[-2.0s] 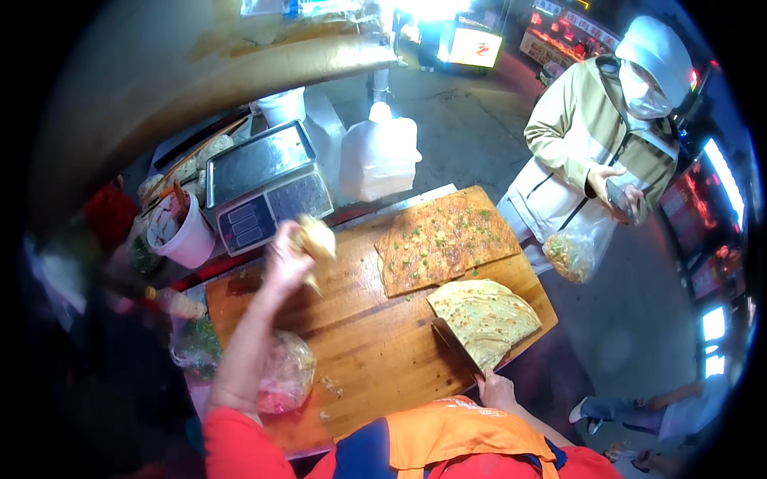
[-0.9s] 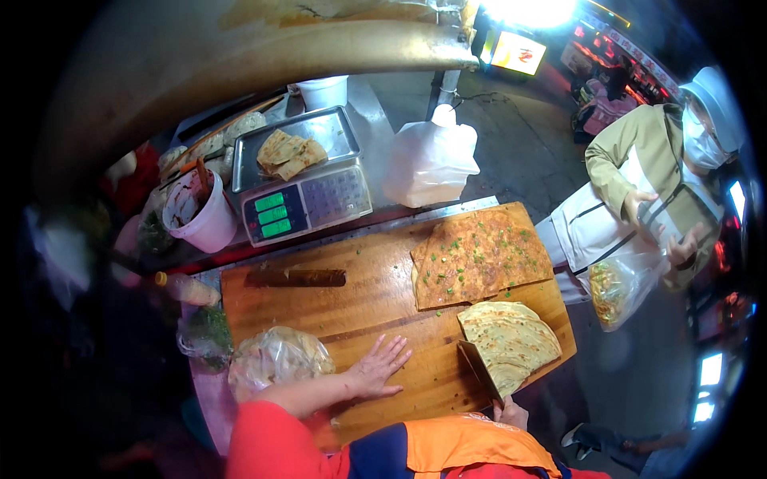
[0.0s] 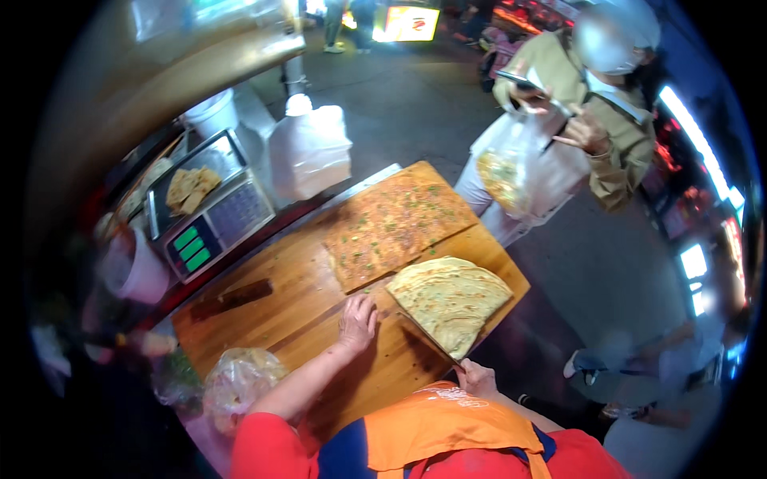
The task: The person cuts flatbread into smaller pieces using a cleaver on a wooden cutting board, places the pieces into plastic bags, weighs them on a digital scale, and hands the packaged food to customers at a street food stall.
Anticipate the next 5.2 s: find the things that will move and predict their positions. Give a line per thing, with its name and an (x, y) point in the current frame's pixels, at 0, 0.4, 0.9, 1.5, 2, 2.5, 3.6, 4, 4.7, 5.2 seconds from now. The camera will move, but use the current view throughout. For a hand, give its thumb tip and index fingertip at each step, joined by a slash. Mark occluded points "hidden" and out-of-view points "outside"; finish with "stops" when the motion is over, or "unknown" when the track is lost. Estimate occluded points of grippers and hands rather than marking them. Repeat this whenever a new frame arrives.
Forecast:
steel cleaver with dark handle: (425, 334) (453, 313) (417, 336) (407, 319) (393, 304) (402, 299) (426, 328) (409, 304) (414, 309) (416, 310)
cut strip of pale flatbread: hidden hidden hidden hidden hidden (409, 338) (416, 330) (429, 343) (186, 183) hidden
left hand: (379, 315)/(375, 297) (404, 294)/(402, 284) (395, 343)/(392, 327) (401, 341)/(403, 331) (401, 342)/(404, 332) (403, 344)/(392, 321) (422, 335)/(406, 313) (428, 345)/(420, 328) (182, 177)/(181, 173) (147, 186)/(145, 182)
right hand: (457, 368)/(464, 369) (465, 354)/(471, 351) (447, 368)/(455, 367) (432, 352)/(442, 352) (419, 336)/(429, 334) (432, 332)/(439, 330) (450, 356)/(458, 357) (433, 339)/(442, 340) (438, 342)/(448, 337) (439, 345)/(448, 346)

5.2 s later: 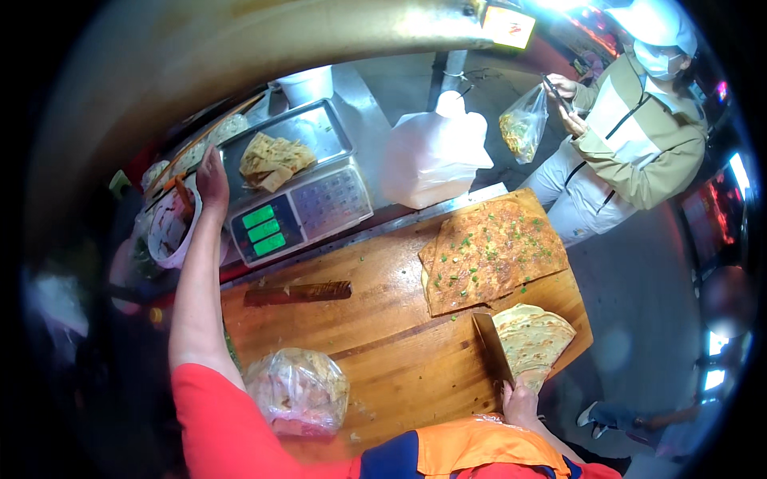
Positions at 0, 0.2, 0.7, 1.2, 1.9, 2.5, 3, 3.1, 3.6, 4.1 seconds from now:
steel cleaver with dark handle: (493, 345) (493, 346) (504, 362) (507, 362) (505, 361) (404, 331) (396, 327) stops
pale folded flatbread stack: (532, 340) (532, 340) (532, 340) (532, 340) (532, 340) (532, 340) (530, 351) (530, 351) (546, 364) (522, 346)
small scrap of pale flatbread: hidden hidden hidden (253, 152) (234, 153) (318, 293) (445, 378) (450, 379) hidden hidden
left hand: (215, 150)/(212, 144) (217, 151)/(210, 150) (279, 155)/(257, 135) (249, 160)/(242, 153) (219, 152)/(226, 149) (312, 273)/(311, 270) (446, 365)/(443, 360) (452, 363)/(448, 358) (493, 332)/(493, 336) (486, 357)/(476, 347)
right hand: (506, 384)/(513, 387) (507, 383)/(515, 386) (518, 395)/(525, 395) (520, 393)/(527, 396) (519, 394)/(525, 396) (434, 360)/(439, 356) (511, 323)/(507, 313) (511, 320)/(508, 313) (551, 355)/(555, 345) (542, 340)/(542, 344)

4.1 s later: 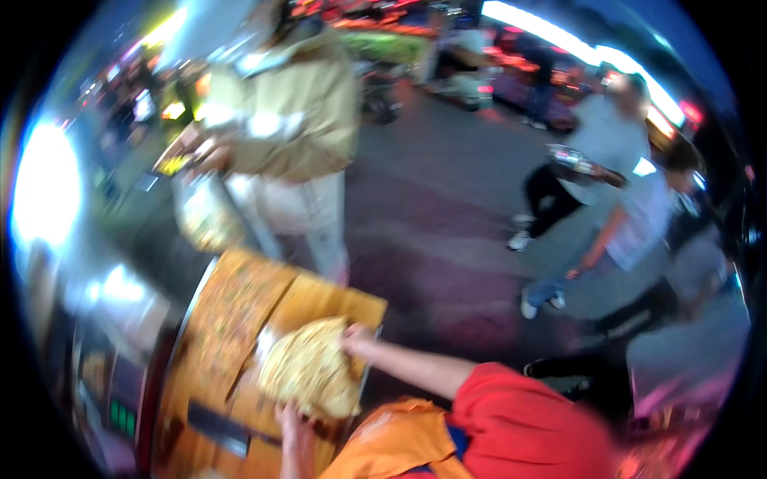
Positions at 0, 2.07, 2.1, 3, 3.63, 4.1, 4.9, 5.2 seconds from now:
steel cleaver with dark handle: (218, 429) (218, 429) (218, 429) (219, 424) (217, 402) (247, 430) (267, 433) (266, 440)
pale folded flatbread stack: (312, 366) (312, 335) stops
portion of cut pale flatbread pieces: hidden (95, 396) (97, 399) (247, 474) (257, 444) (256, 431) stops
left hand: (292, 399)/(288, 394) (107, 404)/(93, 389) (111, 408)/(95, 392) (251, 478)/(244, 475) (262, 452)/(253, 445) (240, 458)/(219, 456) (240, 436)/(245, 439) (241, 440)/(242, 444)
right hand: (337, 341)/(344, 343) (90, 389)/(92, 378) (93, 393)/(95, 382) (263, 437)/(248, 417) (248, 414)/(254, 406) (284, 428)/(285, 423) stops

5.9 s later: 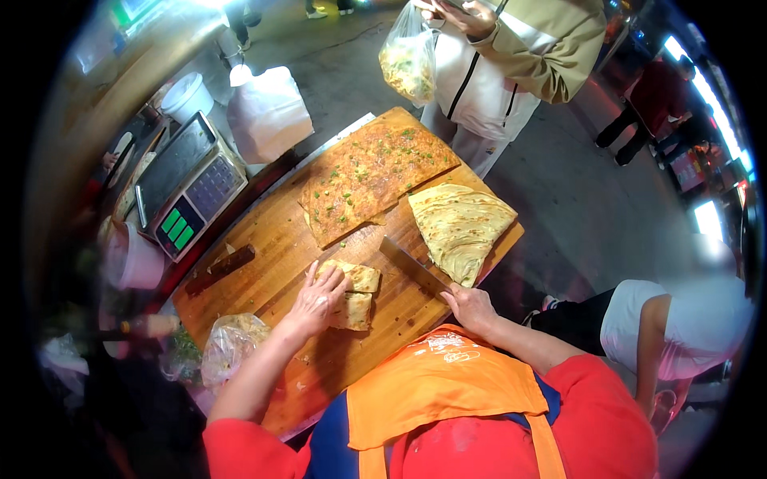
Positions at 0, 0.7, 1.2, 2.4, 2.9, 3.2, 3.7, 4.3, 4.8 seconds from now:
steel cleaver with dark handle: (411, 266) (408, 269) (346, 292) (327, 312) (305, 316) (332, 320) (355, 267) (343, 264) (252, 278)
portion of cut pale flatbread pieces: (349, 295) (354, 298) (342, 295) (345, 300) (347, 293) (346, 294) (340, 303) (327, 304) (332, 311)
left hand: (337, 313)/(347, 276) (354, 319)/(337, 298) (354, 314)/(325, 306) (345, 331)/(316, 319) (347, 335)/(328, 324) (347, 338)/(318, 321) (339, 337)/(305, 321) (382, 308)/(369, 292) (322, 349)/(314, 339)
right hand: (442, 295)/(455, 294) (442, 297)/(453, 297) (407, 296)/(407, 294) (381, 320)/(385, 310) (355, 325)/(353, 316) (381, 328)/(376, 318) (402, 300)/(410, 297) (385, 281)/(392, 278) (305, 273)/(291, 268)

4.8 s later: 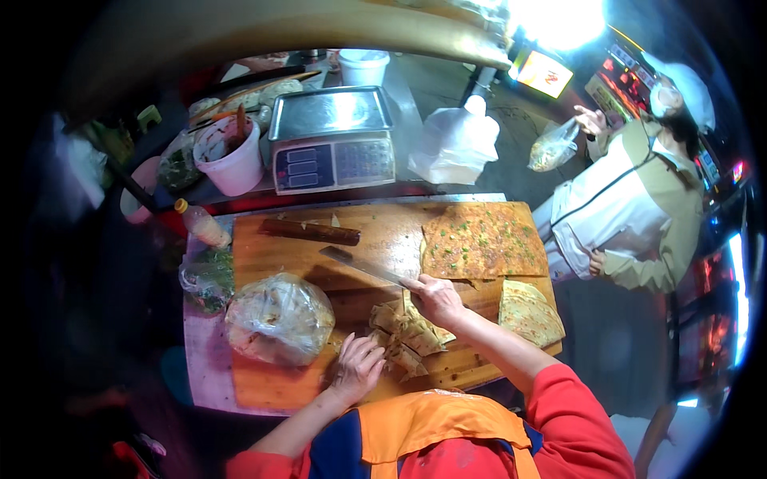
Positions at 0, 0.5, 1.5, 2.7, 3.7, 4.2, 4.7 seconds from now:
steel cleaver with dark handle: (361, 266) (307, 253) (303, 258) stops
left hand: (384, 362)/(384, 350) (359, 364)/(359, 352) (372, 361)/(373, 351) (152, 374)/(138, 359) (232, 375)/(231, 373) (292, 439)/(282, 428) (299, 431)/(289, 421)
right hand: (414, 293)/(404, 281) (353, 272)/(335, 256) (388, 247)/(391, 241) (145, 330)/(153, 319) (408, 215)/(404, 221) (451, 149)/(451, 153) (457, 146)/(456, 150)

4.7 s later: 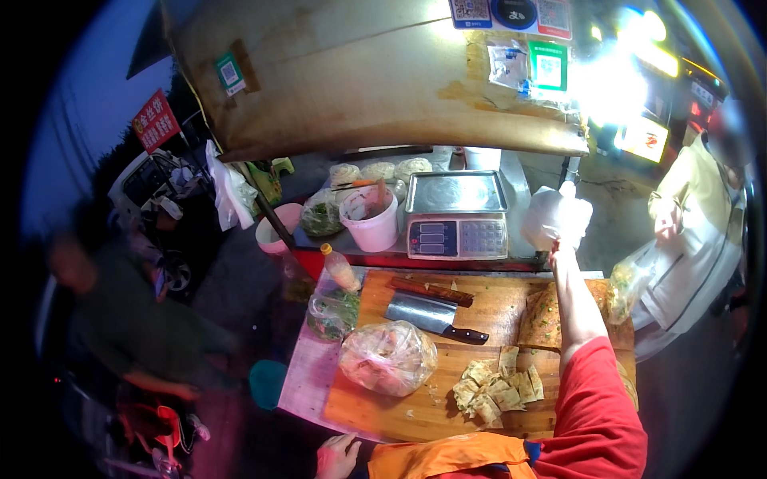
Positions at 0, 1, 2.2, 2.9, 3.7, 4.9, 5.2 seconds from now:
thin translucent plastic bag: hidden (568, 252) (539, 246) (558, 246) (547, 326) (427, 398) (467, 431)
left hand: (373, 439)/(368, 430) (541, 301)/(552, 302) (514, 259)/(509, 256) (548, 256)/(544, 253) (537, 324)/(549, 331) (391, 352)/(401, 360) (437, 395)/(444, 407)
right hand: (559, 227)/(558, 231) (574, 257)/(574, 256) (562, 235)/(557, 235) (552, 245)/(551, 244) (539, 376)/(534, 373) (451, 423)/(463, 425) (504, 456)/(511, 436)

